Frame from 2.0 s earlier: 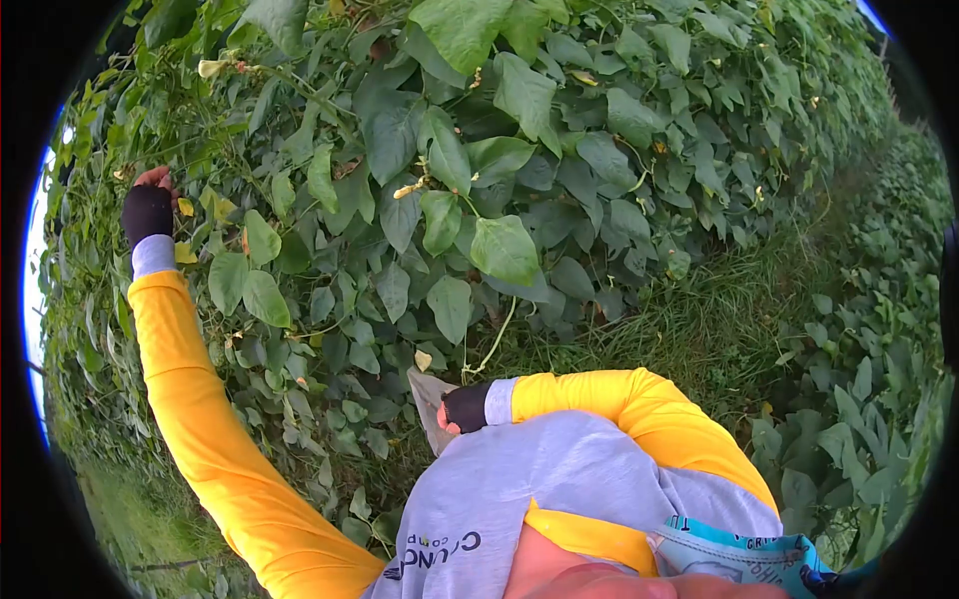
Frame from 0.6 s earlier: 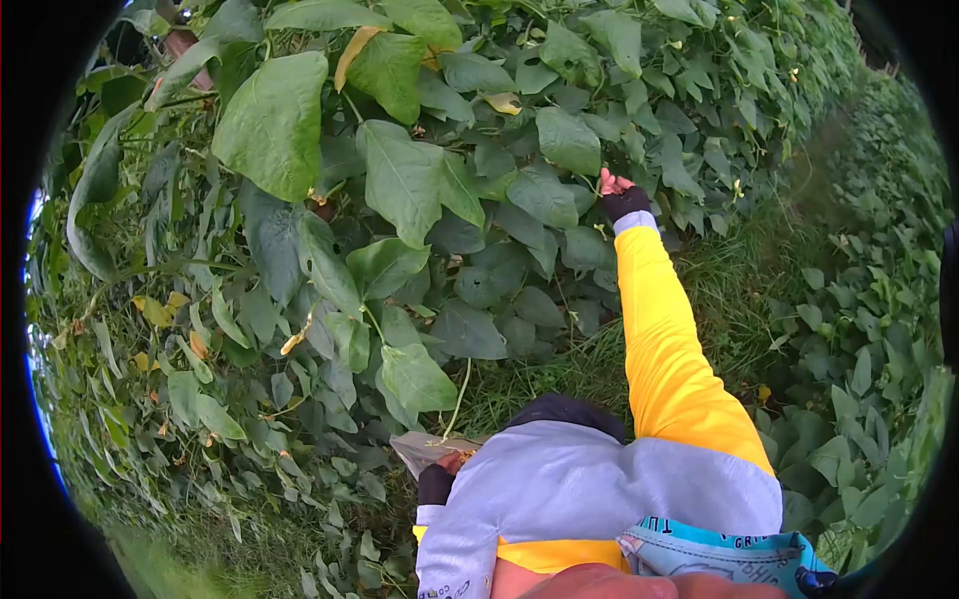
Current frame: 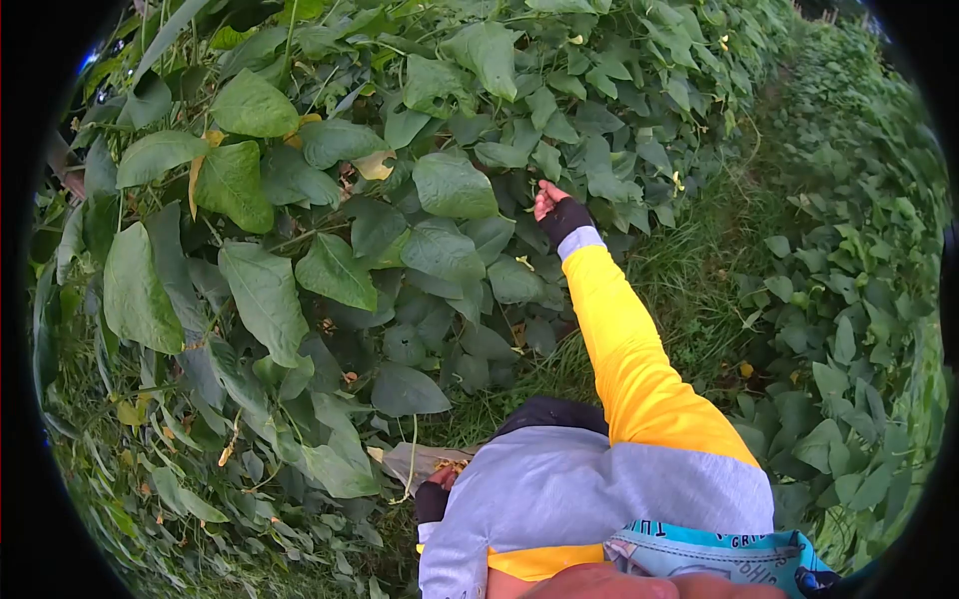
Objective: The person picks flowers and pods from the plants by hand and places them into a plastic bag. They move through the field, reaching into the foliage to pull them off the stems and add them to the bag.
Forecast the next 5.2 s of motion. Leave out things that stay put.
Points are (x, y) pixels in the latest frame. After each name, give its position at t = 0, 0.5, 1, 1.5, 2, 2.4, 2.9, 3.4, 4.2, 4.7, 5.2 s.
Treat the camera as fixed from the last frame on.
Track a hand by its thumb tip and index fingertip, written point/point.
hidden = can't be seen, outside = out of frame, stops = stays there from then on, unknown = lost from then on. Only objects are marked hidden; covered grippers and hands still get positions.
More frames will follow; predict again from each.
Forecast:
clear plastic bag of flowers: (427, 466) (420, 457) (314, 552) (268, 597) (269, 593) (266, 592) outside (279, 590) (271, 582) (274, 579) (279, 583)
left hand: (453, 476)/(447, 467) (448, 465)/(446, 455) (346, 534)/(345, 523) (292, 578)/(291, 568) (299, 584)/(297, 575) (298, 582)/(298, 573) (262, 580)/(261, 571) (145, 496)/(139, 480) (141, 479)/(142, 481) (146, 500)/(143, 498) (148, 525)/(146, 521)
right hand: (546, 183)/(540, 184) (587, 286)/(593, 265) (359, 554)/(332, 553) unknown

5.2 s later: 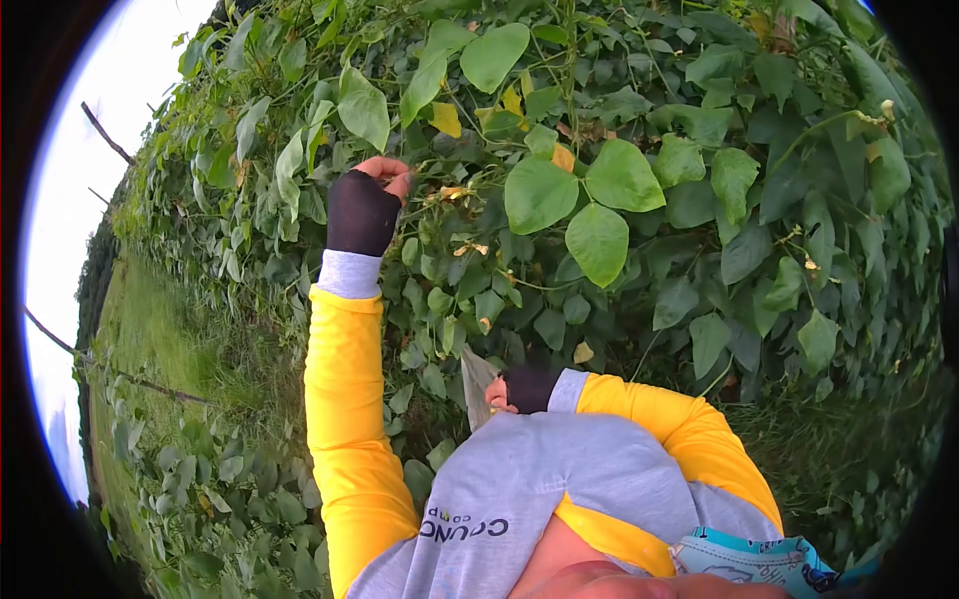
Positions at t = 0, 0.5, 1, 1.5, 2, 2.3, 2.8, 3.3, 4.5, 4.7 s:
clear plastic bag of flowers: (479, 389) (476, 396) (482, 392) (480, 394) (490, 396) (506, 388) (465, 382) (402, 361) (352, 359) (339, 358)
left hand: (403, 181)/(400, 176) (412, 325)/(410, 320) (498, 413)/(493, 407) (449, 355)/(446, 349) (393, 240)/(387, 232) (389, 258)/(368, 240) (365, 297)/(358, 286) (422, 370)/(423, 366) (379, 363)/(383, 357) (375, 360)/(378, 355)
right hand: (497, 406)/(496, 403) (512, 288)/(512, 256) (520, 286)/(513, 262) (496, 397)/(497, 392) (507, 406)/(509, 403) (518, 408)/(519, 405) (483, 371)/(477, 364) (372, 286)/(360, 275) (320, 288)/(306, 275) (375, 369)/(363, 362)

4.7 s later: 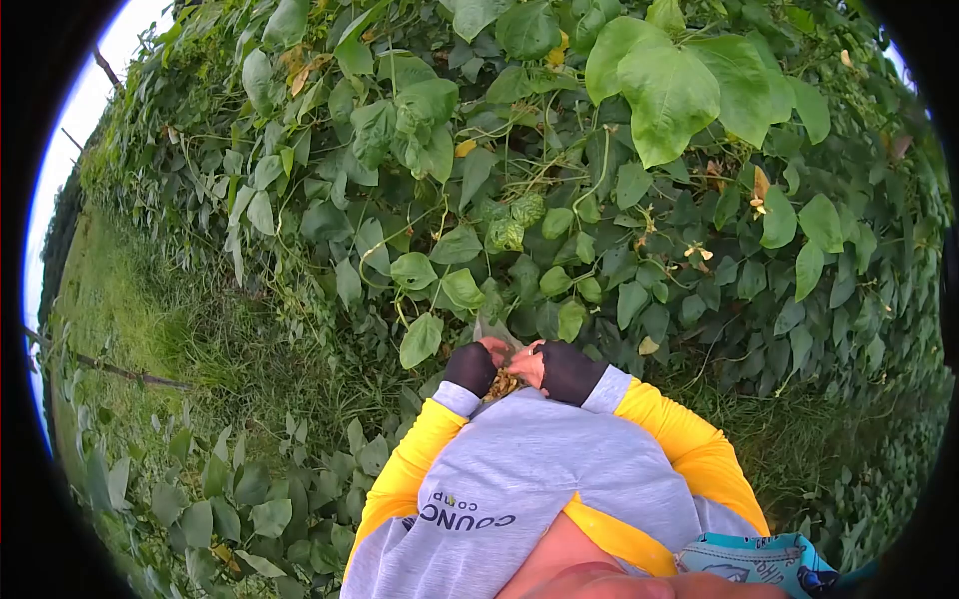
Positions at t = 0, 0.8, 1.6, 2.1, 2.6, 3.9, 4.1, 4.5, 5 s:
clear plastic bag of flowers: (501, 364) (526, 370) (549, 374) (549, 374) (549, 374) (549, 374) (549, 374) (549, 374) (619, 342)
left hand: (499, 357)/(502, 350) (402, 227)/(395, 219) (397, 246)/(399, 244) (401, 279)/(401, 279) (468, 318)/(465, 317) (724, 233)/(730, 222) (713, 233)/(721, 226) (726, 238)/(725, 222) (615, 355)/(614, 347)
right hand: (527, 372)/(512, 364) (552, 367)/(545, 354) (652, 245)/(640, 234) (570, 313)/(557, 302) (641, 300)/(636, 287) (739, 234)/(740, 218) (740, 232)/(741, 216) (732, 230)/(736, 216) (753, 236)/(778, 207)

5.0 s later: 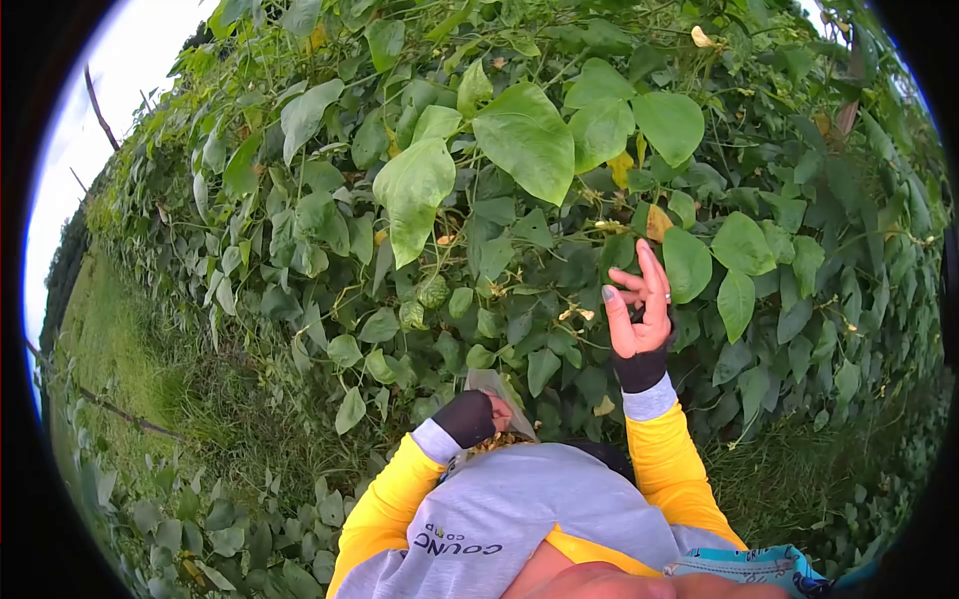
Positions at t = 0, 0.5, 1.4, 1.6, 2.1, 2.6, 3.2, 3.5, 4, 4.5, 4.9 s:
clear plastic bag of flowers: (502, 412) (456, 406) (326, 416) (317, 418) (317, 418) (317, 418) (310, 408) (299, 406) (255, 390) (210, 372) (200, 373)
left hand: (504, 424)/(506, 416) (459, 423)/(458, 419) (306, 385)/(312, 378) (321, 369)/(323, 358) (317, 367)/(318, 359) (312, 375)/(313, 364) (297, 378)/(299, 370) (288, 386)/(288, 378) (193, 324)/(192, 317) (214, 282)/(214, 278) (207, 293)/(210, 286)
right hand: (614, 293)/(640, 254) (507, 356)/(509, 327) (358, 358)/(356, 352) (363, 372)/(362, 355) (329, 368)/(335, 359) (307, 362)/(302, 354) (317, 420)/(314, 412) (309, 419)/(299, 409) (263, 394)/(258, 391) (220, 376)/(219, 372) (212, 379)/(211, 377)

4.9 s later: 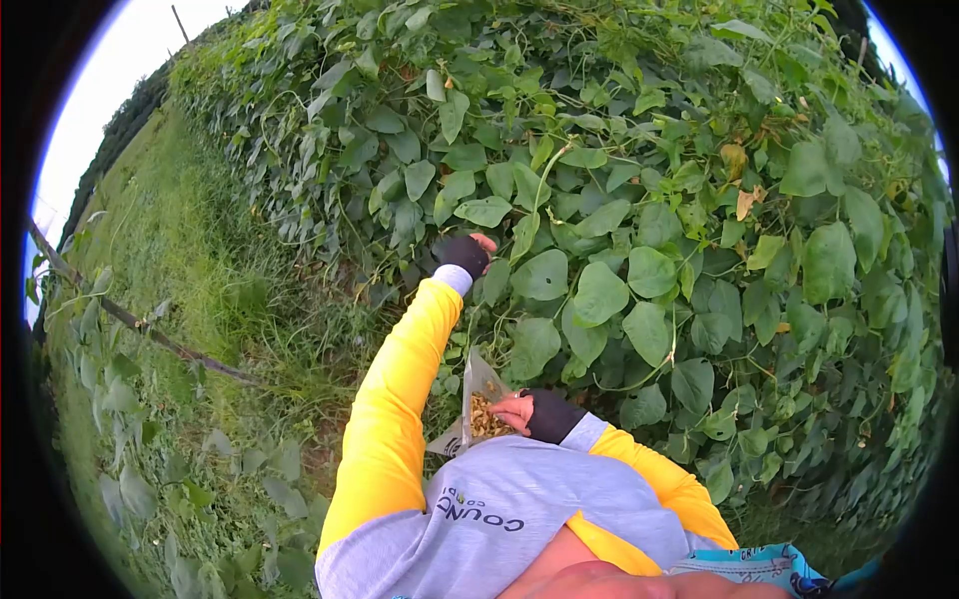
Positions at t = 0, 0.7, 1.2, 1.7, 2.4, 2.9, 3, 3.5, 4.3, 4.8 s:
clear plastic bag of flowers: (479, 407) (509, 410) (508, 389) (486, 362) (414, 308) (376, 312) (394, 308) (383, 318) (370, 299) (300, 245)
left hand: (485, 258)/(491, 248) (502, 391)/(502, 389) (514, 409)/(512, 402) (471, 314)/(472, 305) (452, 93)/(453, 81) (377, 273)/(384, 273) (381, 312)/(381, 312) (367, 318)/(371, 316) (337, 253)/(340, 249) (276, 241)/(280, 237)
right hand: (502, 419)/(493, 412) (572, 371)/(558, 359) (783, 107)/(778, 92) (770, 112)/(778, 105) (436, 313)/(436, 304) (407, 298)/(407, 290) (407, 297)/(407, 290) (379, 289)/(380, 284) (356, 253)/(354, 250) (351, 147)/(359, 141)

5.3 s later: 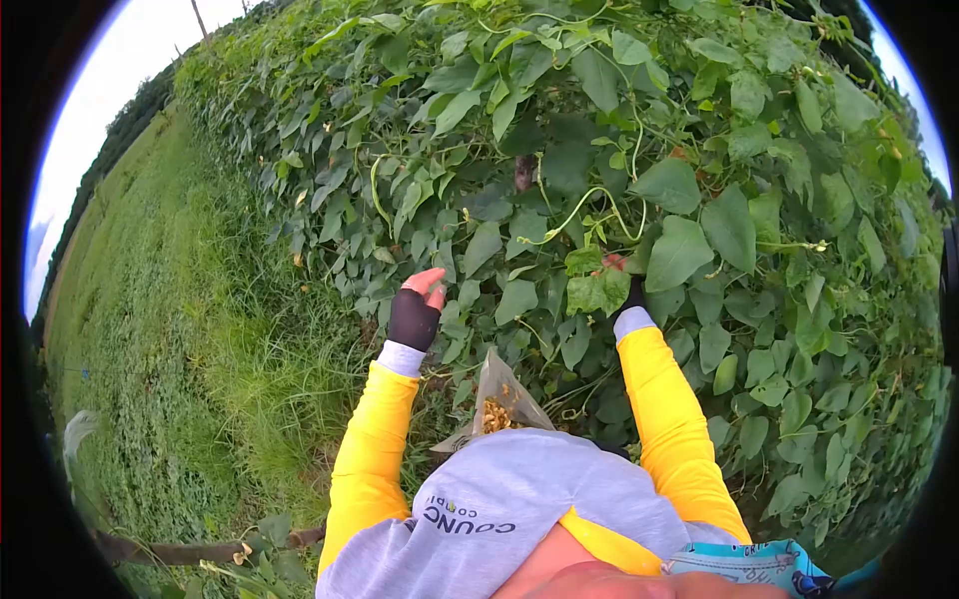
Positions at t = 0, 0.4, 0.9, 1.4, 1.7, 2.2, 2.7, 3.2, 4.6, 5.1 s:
clear plastic bag of flowers: (501, 407) (501, 407) (501, 407) (503, 403) (507, 390) (517, 393) (508, 402) (515, 409) (500, 406) (480, 413)
long pale green bean pod: hidden hidden hidden (636, 298) (752, 364) (756, 506) hidden hidden hidden hidden
left hand: (440, 292)/(440, 272) (461, 239)/(462, 220) (425, 234)/(432, 228) (505, 358)/(507, 356) (527, 418)/(520, 413) (529, 414)/(523, 403) (501, 416)/(504, 404) (504, 406)/(507, 394) (477, 424)/(477, 413) (455, 435)/(454, 424)
right hand: (605, 257)/(595, 252) (599, 258)/(592, 257) (603, 259)/(599, 265) (634, 301)/(628, 305) (810, 420)/(809, 398) (881, 338)/(887, 313) (795, 84)/(817, 53) (825, 95)/(818, 69) outside outside

